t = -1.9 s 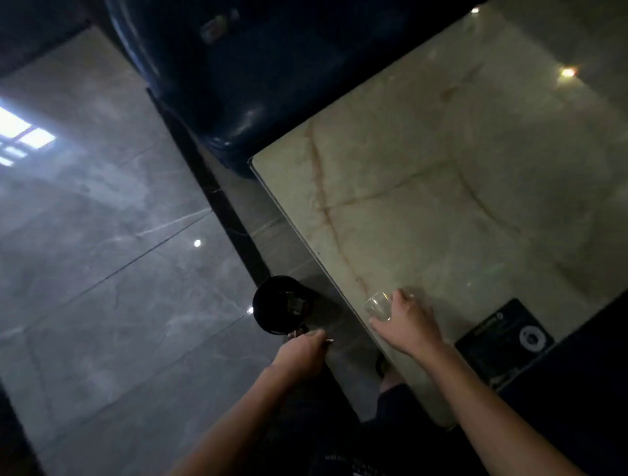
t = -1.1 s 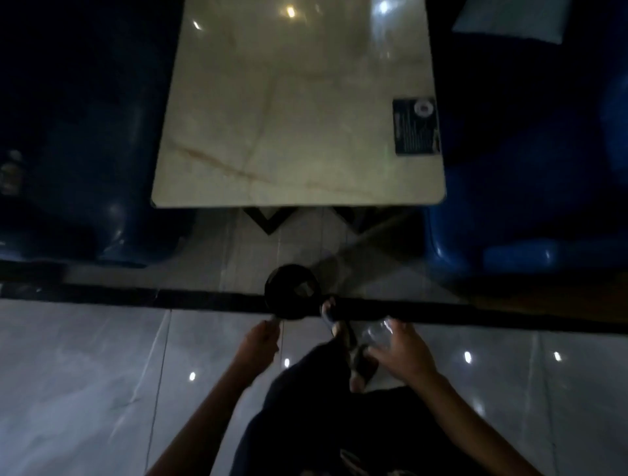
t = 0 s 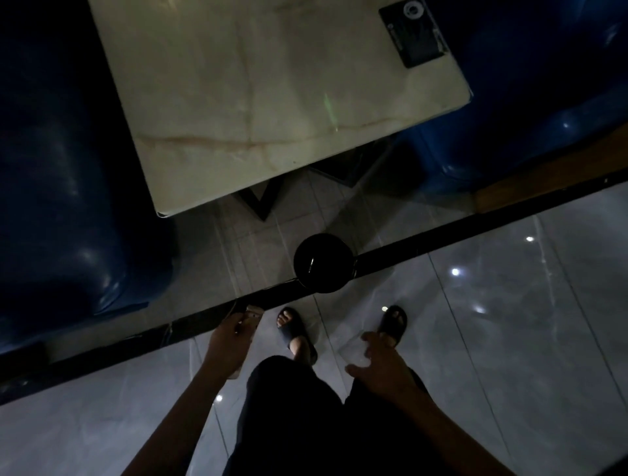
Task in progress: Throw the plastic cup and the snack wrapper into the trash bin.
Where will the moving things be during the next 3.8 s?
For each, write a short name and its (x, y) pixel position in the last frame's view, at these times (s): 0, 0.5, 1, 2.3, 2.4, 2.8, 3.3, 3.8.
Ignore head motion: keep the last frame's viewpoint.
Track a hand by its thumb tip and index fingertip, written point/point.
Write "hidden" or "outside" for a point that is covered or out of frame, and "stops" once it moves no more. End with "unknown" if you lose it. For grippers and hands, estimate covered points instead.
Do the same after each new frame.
clear plastic cup: (361, 353) (366, 289) (347, 280) (329, 259) (328, 259) hidden hidden hidden
snack wrapper: (245, 336) (301, 300) (322, 284) hidden hidden hidden hidden hidden
left hand: (252, 324)/(254, 329) (305, 289)/(308, 289) (325, 274)/(324, 271) (320, 286)/(304, 257) (321, 286)/(305, 257) (320, 289)/(305, 259) (324, 304)/(316, 289) (308, 328)/(299, 325)
right hand: (344, 370)/(360, 338) (353, 291)/(365, 282) (340, 277)/(345, 277) (321, 267)/(334, 252) (322, 269)/(334, 253) (338, 285)/(341, 264) (355, 298)/(360, 291) (413, 331)/(416, 331)

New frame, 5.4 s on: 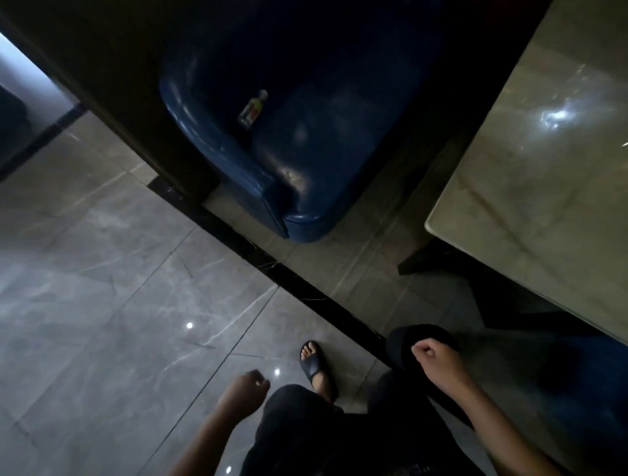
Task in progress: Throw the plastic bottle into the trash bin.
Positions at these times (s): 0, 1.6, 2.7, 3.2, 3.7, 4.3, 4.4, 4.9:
plastic bottle with white cap: (252, 110) (252, 110) (252, 110) (254, 120) (256, 129) (285, 106) (291, 85) (321, 92)
left hand: (267, 384)/(264, 390) (194, 116)/(195, 122) (212, 58)/(197, 30) (213, 58)/(199, 30) (214, 57)/(199, 28) (212, 59)/(198, 24) (211, 62)/(198, 25) (229, 85)/(221, 75)
right hand: (414, 351)/(414, 354) (296, 134)/(298, 138) (268, 111)/(272, 119) unknown

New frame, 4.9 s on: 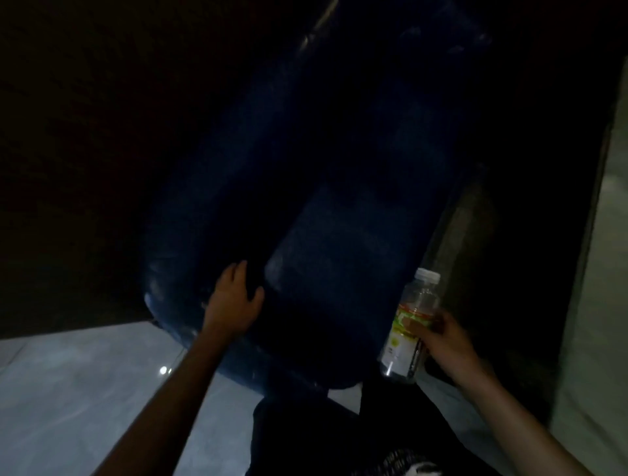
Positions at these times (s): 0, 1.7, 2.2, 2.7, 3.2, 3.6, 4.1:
plastic bottle with white cap: (410, 327) outside outside outside outside outside outside
left hand: (262, 300)/(244, 273) outside outside outside outside outside outside
right hand: (407, 329)/(412, 320) outside outside outside outside outside outside

